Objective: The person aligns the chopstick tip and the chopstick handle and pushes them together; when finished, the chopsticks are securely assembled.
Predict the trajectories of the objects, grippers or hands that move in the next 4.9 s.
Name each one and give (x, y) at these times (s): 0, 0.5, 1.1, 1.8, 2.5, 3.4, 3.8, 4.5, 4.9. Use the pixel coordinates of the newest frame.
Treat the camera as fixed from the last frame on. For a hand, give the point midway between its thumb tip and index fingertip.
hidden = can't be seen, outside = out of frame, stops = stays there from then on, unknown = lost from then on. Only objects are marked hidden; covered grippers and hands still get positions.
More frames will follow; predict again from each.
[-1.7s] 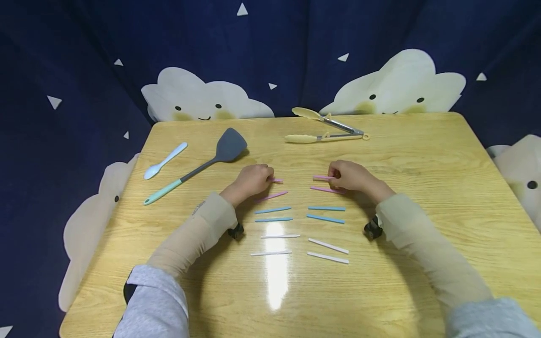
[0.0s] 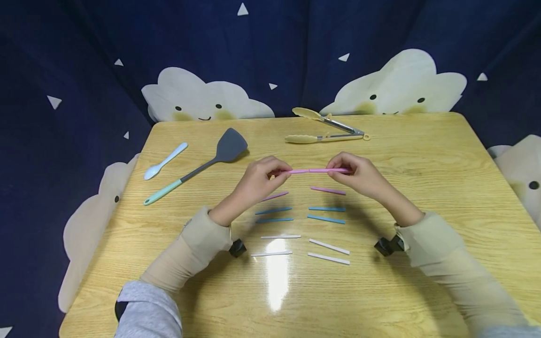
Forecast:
pink chopstick tip: (294, 172) (296, 173) (296, 174) (296, 173) (298, 170) (297, 167) (344, 148) (390, 156) (397, 165)
pink chopstick handle: (327, 171) (328, 173) (329, 173) (327, 172) (328, 167) (328, 163) (372, 161) (406, 174) (415, 183)
left hand: (293, 174) (294, 175) (294, 176) (295, 174) (297, 171) (294, 164) (283, 166) (274, 175) (274, 177)
right hand: (331, 172) (330, 173) (329, 175) (330, 174) (330, 171) (337, 165) (376, 165) (410, 177) (418, 188)

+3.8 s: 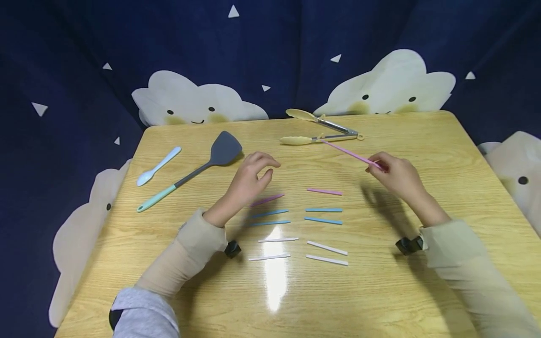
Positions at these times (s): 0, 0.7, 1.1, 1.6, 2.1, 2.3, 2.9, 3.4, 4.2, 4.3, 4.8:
pink chopstick tip: (338, 148) (384, 155) (391, 164) (402, 173) stops
pink chopstick handle: (367, 161) (402, 173) (411, 183) (416, 194) (419, 209) stops
pink chopstick tip: (269, 199) (269, 199) (269, 199) (269, 199) (269, 199) (269, 199) (269, 199) (276, 198) (275, 196) (276, 195) (277, 185)
pink chopstick handle: (325, 192) (325, 192) (325, 192) (325, 192) (325, 192) (325, 192) (325, 192) (320, 191) (319, 188) (320, 186) (327, 179)
left hand: (278, 168) (269, 177) (269, 179) (271, 183) (271, 186) (271, 189) (273, 197) (272, 202) (273, 197) (272, 195) (275, 184)
right hand: (370, 165) (404, 176) (412, 187) (416, 200) (408, 189) (386, 180) (333, 190) (326, 194) (327, 189) (328, 187) (333, 179)

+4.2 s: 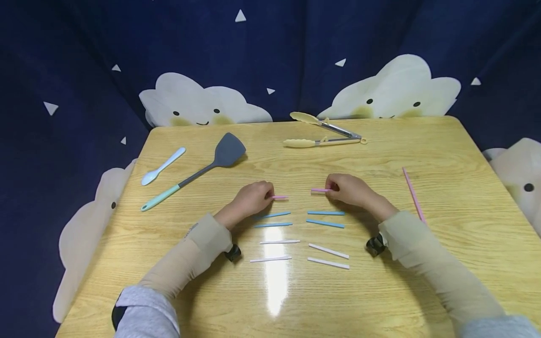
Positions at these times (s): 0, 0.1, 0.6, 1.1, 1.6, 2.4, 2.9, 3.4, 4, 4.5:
pink chopstick tip: (278, 197) (279, 196) (281, 186) (283, 179) (287, 180) (293, 184) (292, 185) stops
pink chopstick handle: (322, 191) (323, 188) (330, 182) (333, 178) (331, 179) (328, 183) (327, 184) stops
left hand: (275, 199) (275, 197) (278, 186) (279, 181) (285, 181) (290, 186) stops
right hand: (330, 192) (331, 190) (336, 182) (338, 180) (336, 180) (332, 184) (330, 185) (329, 185) (328, 186) (328, 189)

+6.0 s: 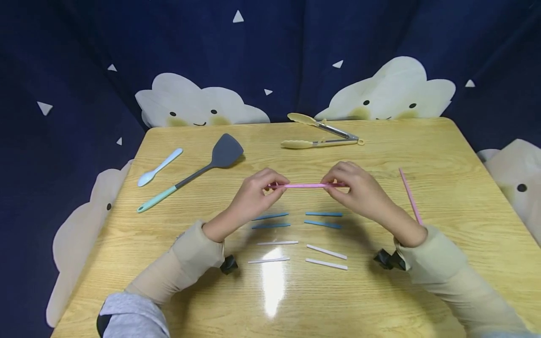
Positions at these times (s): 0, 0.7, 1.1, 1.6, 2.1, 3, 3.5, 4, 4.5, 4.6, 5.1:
pink chopstick tip: (290, 186) (353, 159) (381, 163) (387, 167) (391, 168) (394, 173) stops
pink chopstick handle: (324, 186) (375, 180) (392, 186) (397, 190) (400, 190) (405, 203) stops
blue chopstick tip: (270, 216) (270, 216) (270, 216) (270, 216) (270, 216) (270, 216) (270, 216) (277, 216) (277, 207) (276, 201) (274, 188)
blue chopstick handle: (324, 214) (324, 214) (324, 214) (324, 214) (324, 214) (324, 214) (324, 214) (315, 214) (316, 207) (317, 204) (321, 190)
left hand: (289, 186) (278, 182) (275, 188) (271, 191) (269, 194) (274, 208) (275, 217) (274, 217) (273, 208) (273, 203) (273, 189)
right hand: (326, 187) (380, 184) (397, 192) (401, 196) (405, 198) (344, 198) (324, 213) (324, 215) (325, 208) (325, 206) (327, 190)

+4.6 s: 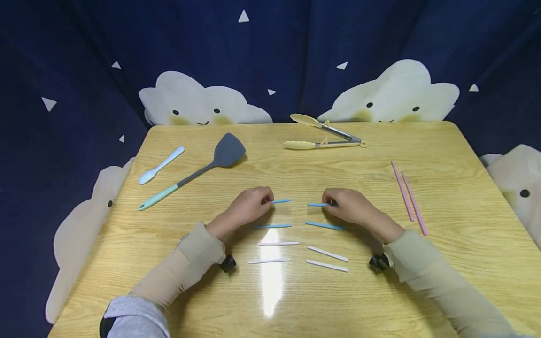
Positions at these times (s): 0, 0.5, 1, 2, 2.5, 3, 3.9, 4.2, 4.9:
blue chopstick tip: (279, 201) (278, 187) (279, 183) (288, 184) (288, 185) (290, 184) (291, 186) (290, 185) (294, 180)
blue chopstick handle: (320, 205) (325, 190) (330, 182) (327, 183) (326, 185) (325, 184) (325, 185) (324, 185) (329, 187)
left hand: (274, 204) (275, 190) (275, 184) (287, 186) (287, 186) (288, 186) (290, 188) (289, 186) (290, 182)
right hand: (327, 207) (329, 191) (333, 182) (329, 184) (328, 186) (326, 186) (325, 188) (324, 187) (332, 188)

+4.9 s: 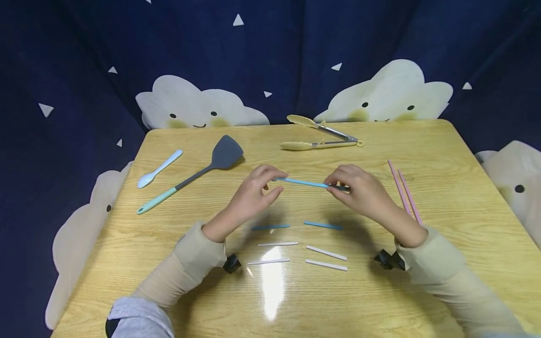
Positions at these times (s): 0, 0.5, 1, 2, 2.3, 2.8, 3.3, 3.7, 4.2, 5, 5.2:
blue chopstick tip: (290, 180) (345, 156) (380, 161) (384, 170) stops
blue chopstick handle: (325, 186) (364, 177) (391, 185) (395, 195) stops
blue chopstick tip: (270, 227) (270, 227) (270, 227) (270, 227) (270, 227) (270, 227) (270, 227) (277, 222) (275, 206) (278, 180) (280, 180)
blue chopstick handle: (322, 225) (322, 225) (322, 225) (322, 225) (322, 225) (322, 225) (322, 225) (317, 222) (323, 204) (332, 184) (333, 182)
left hand: (287, 182) (281, 187) (276, 206) (270, 218) (270, 222) (272, 228) (271, 227) (269, 222) (268, 208) (273, 179) (274, 179)
right hand: (329, 187) (368, 184) (392, 190) (395, 189) (364, 192) (329, 218) (324, 228) (325, 223) (332, 207) (337, 185) (338, 183)

